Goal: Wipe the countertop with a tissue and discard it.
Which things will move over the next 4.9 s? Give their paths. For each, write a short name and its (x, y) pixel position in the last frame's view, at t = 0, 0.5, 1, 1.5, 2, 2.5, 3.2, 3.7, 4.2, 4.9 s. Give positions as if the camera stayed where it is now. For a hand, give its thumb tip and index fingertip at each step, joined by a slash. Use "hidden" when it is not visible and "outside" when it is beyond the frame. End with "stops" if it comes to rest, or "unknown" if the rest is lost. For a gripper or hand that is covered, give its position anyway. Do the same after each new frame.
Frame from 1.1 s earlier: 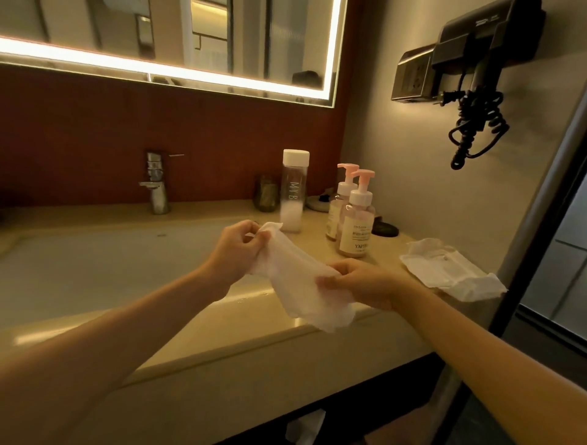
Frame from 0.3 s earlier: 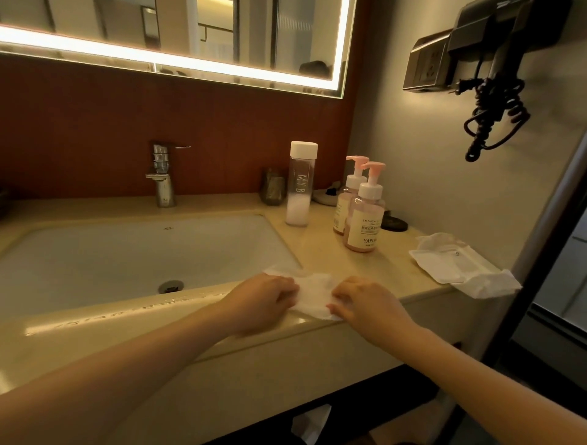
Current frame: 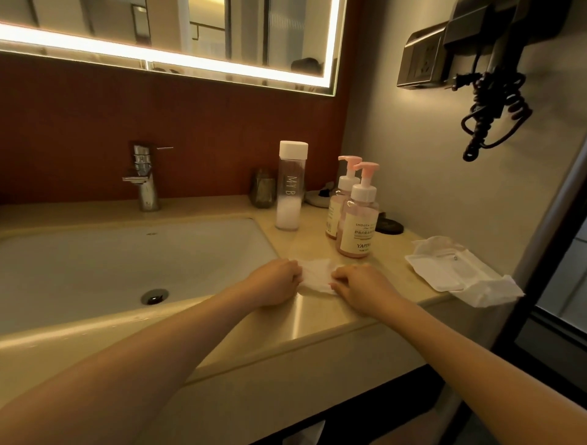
white tissue: (316, 275) (305, 240) (315, 265) (269, 315) (274, 328) (129, 367) outside outside outside outside
left hand: (301, 273)/(299, 275) (292, 240)/(292, 242) (299, 265)/(304, 257) (251, 315)/(262, 302) (270, 330)/(249, 312) (105, 375)/(120, 331) outside outside outside outside
right hand: (328, 279)/(330, 280) (312, 246)/(315, 251) (325, 272)/(330, 280) (273, 328)/(285, 322) (280, 333)/(267, 306) (143, 343)/(150, 325) outside outside outside outside

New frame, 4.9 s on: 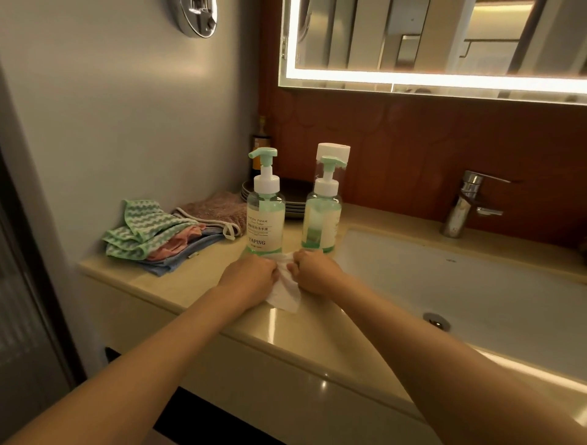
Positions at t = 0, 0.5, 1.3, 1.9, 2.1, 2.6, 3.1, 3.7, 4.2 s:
white tissue: (284, 283) (317, 280) (316, 264) (250, 296) (255, 313) (577, 412) outside outside hidden
left hand: (279, 265)/(275, 267) (311, 269)/(309, 270) (301, 254)/(307, 247) (248, 291)/(255, 282) (244, 307)/(263, 296) (558, 401)/(565, 389) outside outside outside
right hand: (289, 262)/(295, 264) (327, 258)/(327, 260) (313, 248)/(315, 249) (261, 286)/(275, 289) (270, 302)/(281, 300) outside outside outside unknown

